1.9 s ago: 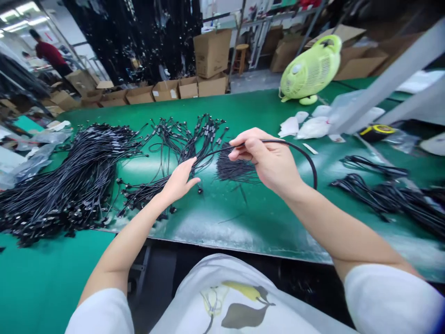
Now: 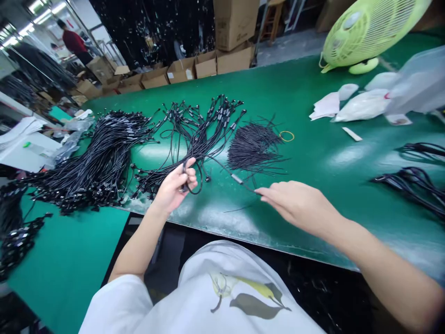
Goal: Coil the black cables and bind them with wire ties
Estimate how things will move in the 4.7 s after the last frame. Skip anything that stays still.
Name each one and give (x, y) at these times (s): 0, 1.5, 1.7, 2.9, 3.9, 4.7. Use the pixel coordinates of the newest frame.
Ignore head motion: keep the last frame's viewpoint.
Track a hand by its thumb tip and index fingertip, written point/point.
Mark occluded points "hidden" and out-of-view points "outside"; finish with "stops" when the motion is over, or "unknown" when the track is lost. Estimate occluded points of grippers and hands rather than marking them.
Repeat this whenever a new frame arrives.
black cable: (202, 172) (239, 216) (239, 217) (234, 223) (231, 191) (233, 188)
black wire tie: hidden hidden hidden hidden (269, 156) (230, 197)
left hand: (187, 173)/(191, 160) (244, 214)/(246, 221) (243, 208)/(246, 222) (234, 226)/(232, 234) (232, 197)/(233, 205) (229, 196)/(230, 184)
right hand: (265, 198)/(258, 194) (238, 182)/(238, 183) (236, 181)/(235, 184) (238, 225)/(242, 229) (272, 156)/(272, 158) (235, 204)/(235, 204)

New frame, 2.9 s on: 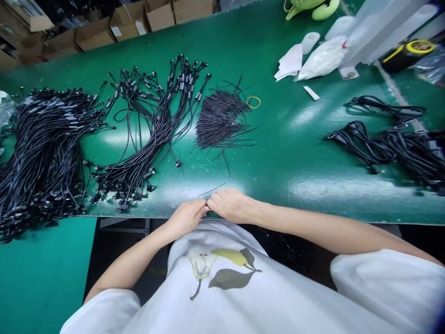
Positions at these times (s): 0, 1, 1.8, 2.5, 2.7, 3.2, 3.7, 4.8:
black cable: (207, 205) (199, 176) (201, 171) (211, 181) (206, 187) (212, 169) (204, 189) (223, 189)
black wire tie: hidden (236, 128) (199, 182) hidden hidden hidden hidden hidden
left hand: (208, 209)/(206, 216) (199, 183)/(202, 190) (199, 180)/(199, 166) (218, 188)/(217, 185) (215, 186)/(214, 179) (207, 192)/(219, 195) (200, 184)/(216, 197) (222, 194)/(215, 194)
right hand: (211, 206)/(216, 209) (239, 128)/(239, 129) (204, 189)/(205, 187) (204, 195)/(215, 193) (202, 190)/(209, 186) (213, 176)/(217, 186) (209, 185)/(213, 194) (222, 194)/(228, 193)

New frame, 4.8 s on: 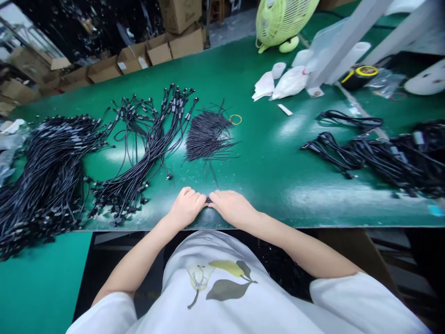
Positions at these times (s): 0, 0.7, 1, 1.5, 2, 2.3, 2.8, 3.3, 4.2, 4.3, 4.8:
black cable: (209, 199) (308, 146) hidden hidden hidden hidden hidden hidden hidden hidden hidden
black cable: hidden hidden hidden hidden (95, 152) outside (122, 144) (129, 151) (149, 183) (167, 195) (181, 191)
left hand: (208, 204)/(202, 205) (184, 195)/(184, 182) (138, 183)/(136, 177) (110, 168)/(116, 168) (104, 196)/(110, 194) (99, 193)/(107, 190) (83, 193)/(90, 194) (67, 187)/(68, 190) (120, 192)/(131, 182) (150, 198)/(160, 193) (164, 194)/(178, 205)
right hand: (208, 204)/(214, 203) (254, 172)/(247, 173) unknown

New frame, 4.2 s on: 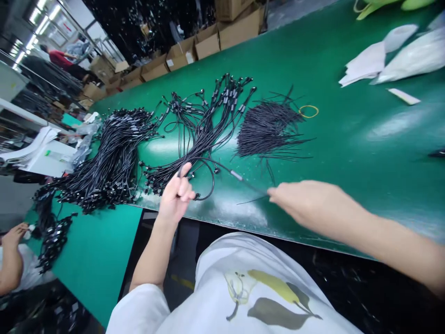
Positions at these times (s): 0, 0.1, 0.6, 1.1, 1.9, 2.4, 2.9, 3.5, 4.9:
black cable: (207, 172) (225, 186) (244, 185) (238, 187) (253, 214) (257, 219) (260, 220) (216, 186) (222, 190)
left hand: (182, 176)/(191, 168) (212, 186)/(220, 183) (225, 185)/(238, 199) (224, 190)/(238, 206) (259, 217)/(261, 218) (260, 217)/(262, 223) (265, 219)/(265, 230) (221, 182)/(223, 186) (229, 198)/(229, 203)
right hand: (274, 200)/(272, 203) (261, 221)/(268, 230) (246, 174)/(245, 185) (266, 171)/(261, 187) (245, 182)/(247, 183) (251, 178)/(249, 187) (262, 174)/(256, 187) (229, 201)/(223, 199) (263, 204)/(254, 206)

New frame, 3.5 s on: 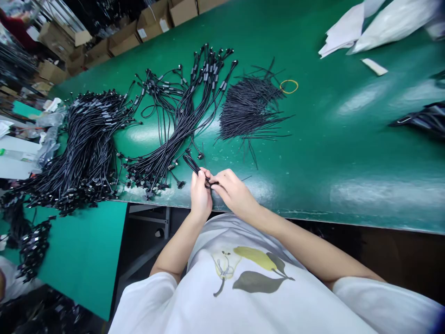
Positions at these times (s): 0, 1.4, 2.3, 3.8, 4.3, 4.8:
black cable: (198, 173) (205, 177) (226, 179) (234, 163) (243, 164) (228, 180)
black wire tie: (244, 179) (244, 179) (218, 186) hidden hidden hidden
left hand: (203, 168)/(206, 173) (212, 184)/(213, 189) (222, 185)/(227, 180) unknown
right hand: (212, 187)/(207, 185) (244, 186)/(237, 189) (228, 192)/(227, 194) (227, 178)/(232, 179) (240, 173)/(247, 182) (228, 192)/(234, 202)

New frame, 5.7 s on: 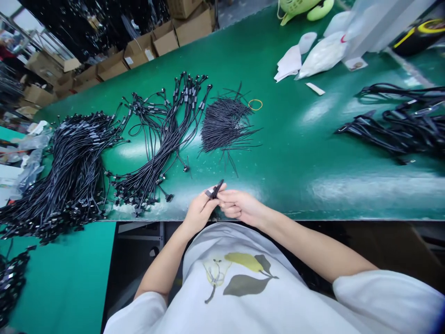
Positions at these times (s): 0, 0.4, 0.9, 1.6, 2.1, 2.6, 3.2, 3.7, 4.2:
black cable: (215, 192) (213, 190) (217, 201) (221, 198) (217, 194) (216, 190) (326, 134) hidden hidden
left hand: (219, 199)/(225, 189) (217, 193)/(215, 207) (217, 208)/(224, 199) (217, 203)/(220, 199) (209, 184)/(217, 184) (210, 177)/(208, 166) (158, 187)/(149, 170) (148, 181)/(152, 174) (81, 241)/(85, 246)
right hand: (215, 193)/(221, 205) (219, 202)/(204, 196) (222, 203)/(224, 194) (223, 202)/(220, 200) (225, 197)/(220, 192) (214, 197)/(213, 184) (308, 142)/(323, 141) (293, 130)/(286, 110) (164, 68)/(172, 73)

